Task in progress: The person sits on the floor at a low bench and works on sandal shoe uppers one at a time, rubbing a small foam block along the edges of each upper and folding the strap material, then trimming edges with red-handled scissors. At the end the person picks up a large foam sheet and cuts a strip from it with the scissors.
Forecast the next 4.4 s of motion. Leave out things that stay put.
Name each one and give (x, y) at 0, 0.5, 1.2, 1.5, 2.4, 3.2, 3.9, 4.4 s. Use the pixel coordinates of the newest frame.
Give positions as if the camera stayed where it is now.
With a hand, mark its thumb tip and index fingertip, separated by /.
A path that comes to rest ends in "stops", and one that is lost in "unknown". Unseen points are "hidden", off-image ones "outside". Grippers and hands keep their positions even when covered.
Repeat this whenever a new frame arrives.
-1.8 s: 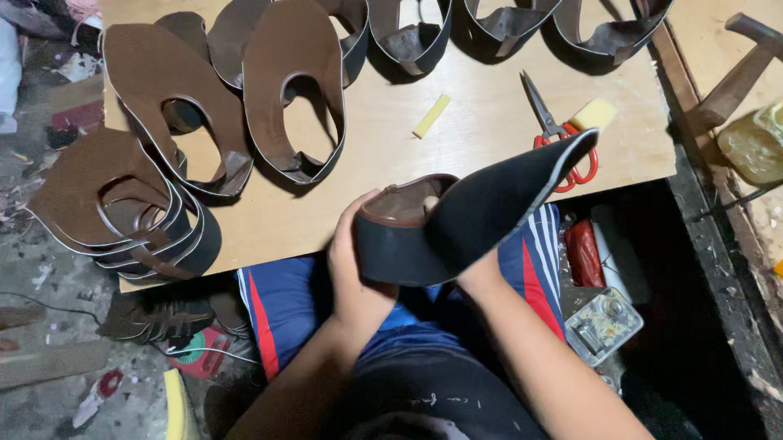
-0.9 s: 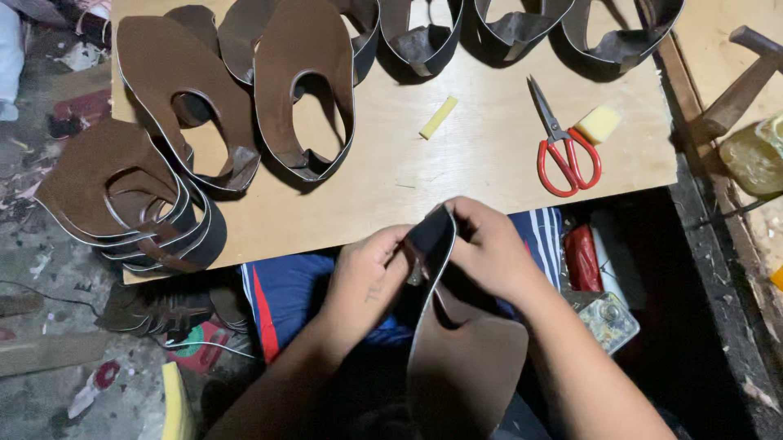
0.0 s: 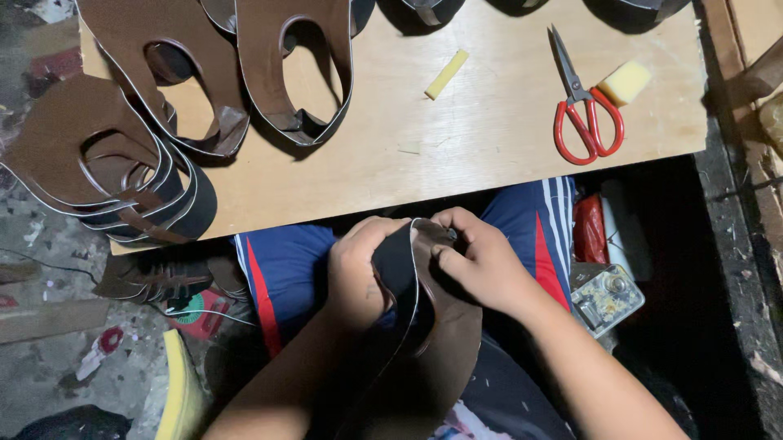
black shoe upper with brown lining: (422, 318) (434, 248) (456, 228) (449, 233) (478, 158) (512, 123) (92, 93) (102, 138)
left hand: (409, 242)/(408, 224) (375, 192)/(405, 186) (434, 208)/(434, 191) (440, 209)/(445, 184) (438, 250)/(435, 208) (463, 262)/(422, 167) (76, 172)/(42, 166) (190, 194)/(142, 157)
right hand: (439, 253)/(434, 231) (488, 203)/(485, 189) (454, 227)/(453, 195) (486, 211)/(494, 179) (524, 215)/(500, 189) (467, 242)/(455, 216) (442, 261)/(440, 237) (466, 243)/(464, 225)

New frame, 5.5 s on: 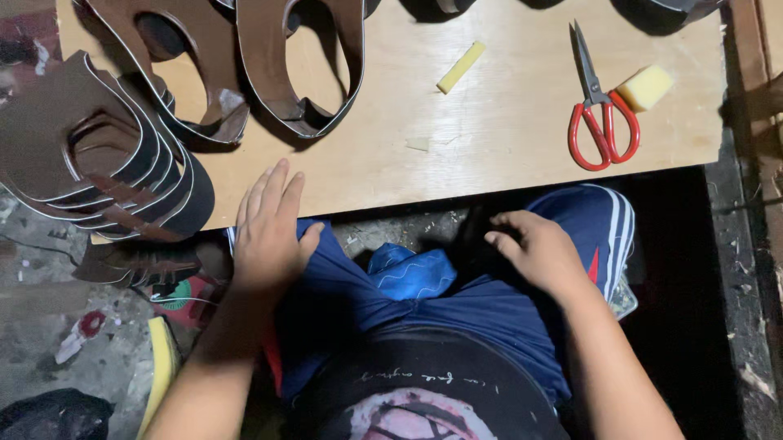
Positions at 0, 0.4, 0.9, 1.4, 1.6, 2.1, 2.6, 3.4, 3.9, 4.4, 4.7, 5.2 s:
black shoe upper with brown lining: outside outside outside outside outside outside outside (349, 259) (345, 287) (334, 211) (337, 192) (342, 187)
pale yellow foam strip: hidden hidden hidden hidden hidden outside outside (496, 293) (468, 201) (459, 195) (434, 169) (405, 155)
left hand: (317, 228)/(297, 174) (307, 202)/(289, 159) (302, 242)/(286, 214) unknown
right hand: (496, 237)/(501, 223) (431, 231)/(419, 219) (378, 122)/(372, 114) (377, 149)/(370, 145) (384, 236)/(374, 234) outside outside (449, 274)/(454, 266) (440, 216)/(444, 209) (463, 193)/(448, 174) (436, 170)/(437, 163) (408, 161)/(418, 161)

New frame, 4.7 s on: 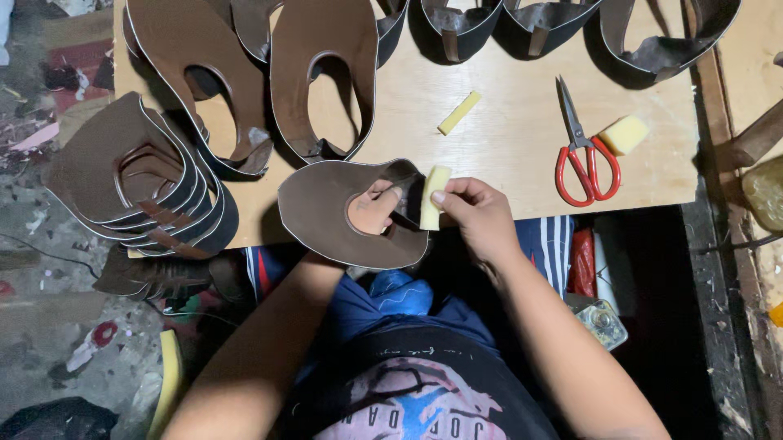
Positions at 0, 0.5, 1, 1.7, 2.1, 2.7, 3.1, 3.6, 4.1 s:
black shoe upper with brown lining: (345, 216) (351, 215) (348, 231) (349, 251) (353, 251) (344, 237) (369, 259) (357, 262) (355, 280)
pale yellow foam strip: (434, 198) (408, 185) (412, 208) (407, 208) (409, 203) (395, 202) (412, 237) (414, 242) (416, 246)
left hand: (404, 201)/(404, 189) (406, 196)/(399, 199) (399, 203)/(400, 192) (404, 224)/(407, 202) (400, 226)/(399, 201) (402, 236)/(394, 210) (407, 256)/(403, 231) (402, 248)/(413, 234) (402, 253)/(403, 216)
right hand: (436, 199)/(438, 193) (411, 190)/(420, 190) (413, 189)/(429, 192) (413, 216)/(424, 213) (412, 212)/(420, 207) (409, 222)/(408, 216) (413, 222)/(416, 212) (414, 221)/(432, 209) (420, 240)/(419, 222)

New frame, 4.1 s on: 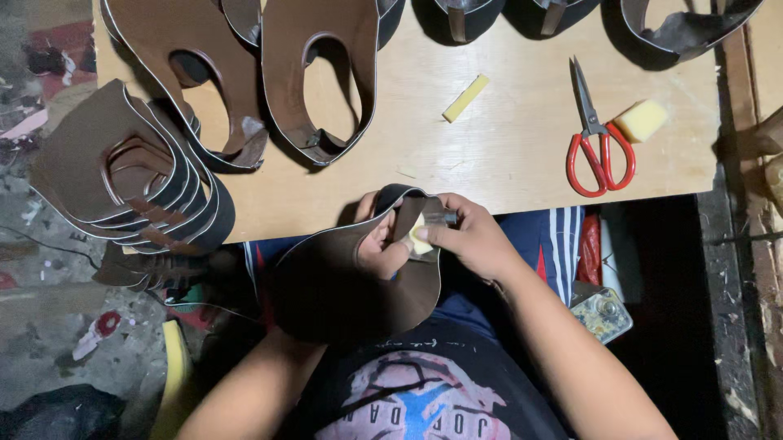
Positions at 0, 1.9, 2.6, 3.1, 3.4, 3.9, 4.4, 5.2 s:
black shoe upper with brown lining: (357, 271) (371, 309) (357, 291) (356, 280) (385, 262) (381, 268) (413, 297) (414, 268)
left hand: (406, 246)/(406, 208) (410, 281)/(427, 281) (407, 259)/(419, 254) (415, 261)/(427, 242) (406, 257)/(414, 234) (415, 264)/(424, 238) (382, 227)/(389, 215) (382, 201)/(380, 188)
right hand: (423, 232)/(422, 212) (413, 252)/(414, 239) (408, 254)/(405, 244) (412, 256)/(413, 247) (417, 245)/(442, 247) (423, 244)/(434, 217) (418, 262)/(422, 243) (409, 246)/(409, 227)

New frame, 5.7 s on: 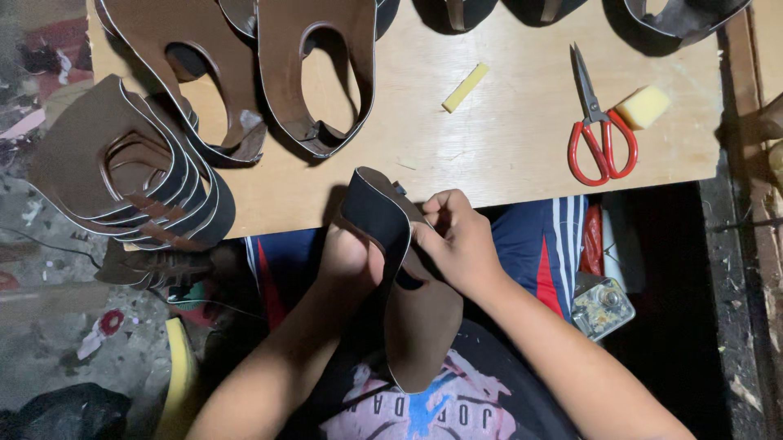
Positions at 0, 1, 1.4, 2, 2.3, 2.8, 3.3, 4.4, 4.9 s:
black shoe upper with brown lining: (406, 279) (402, 300) (413, 293) (369, 294) (367, 295) (353, 242) (409, 324) (418, 295) (383, 244)
left hand: (365, 194)/(379, 195) (384, 211)/(393, 211) (397, 225)/(402, 225) (396, 227)/(403, 216) (401, 228)/(408, 219) (404, 232)/(415, 216) (409, 236)/(408, 228) (405, 231)/(413, 216) (410, 235)/(422, 225)
right hand: (412, 229)/(432, 213) (409, 237)/(414, 229) (417, 232)/(419, 223) (415, 236)/(417, 231) (415, 236)/(414, 233) (436, 228)/(430, 223) (420, 240)/(422, 229) (430, 237)/(431, 227) (432, 228)/(436, 230)

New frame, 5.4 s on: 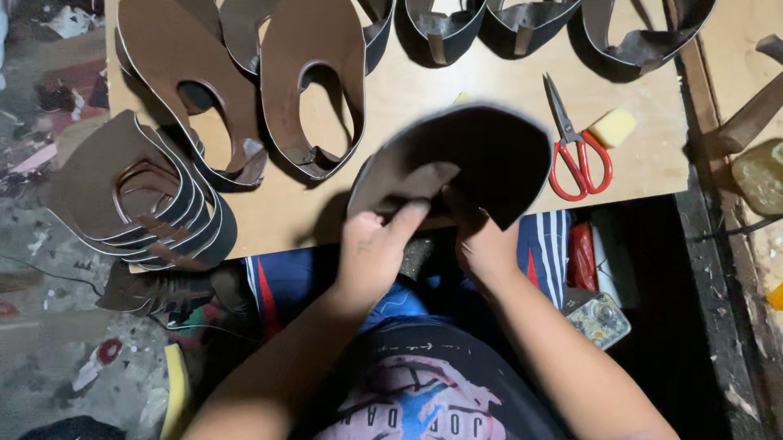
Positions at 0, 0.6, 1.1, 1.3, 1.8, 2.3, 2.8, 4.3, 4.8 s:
black shoe upper with brown lining: (453, 165) (486, 175) (506, 220) (434, 257) (412, 330) (426, 335) (410, 347) (367, 321) (456, 165)
left hand: (415, 212)/(418, 190) (389, 200)/(381, 162) (395, 225)/(408, 194) (409, 239)/(423, 234) (406, 250)/(408, 230) (393, 250)/(408, 242) (399, 253)/(402, 248) (401, 263)/(394, 236) (393, 230)/(400, 209)
right hand: (448, 193)/(450, 180) (432, 191)/(431, 182) (453, 184)/(454, 174) (423, 220)/(432, 204) (425, 236)/(421, 229) (420, 262)/(427, 248) (415, 259)/(428, 247) (434, 265)/(434, 252) (450, 225)/(452, 220)

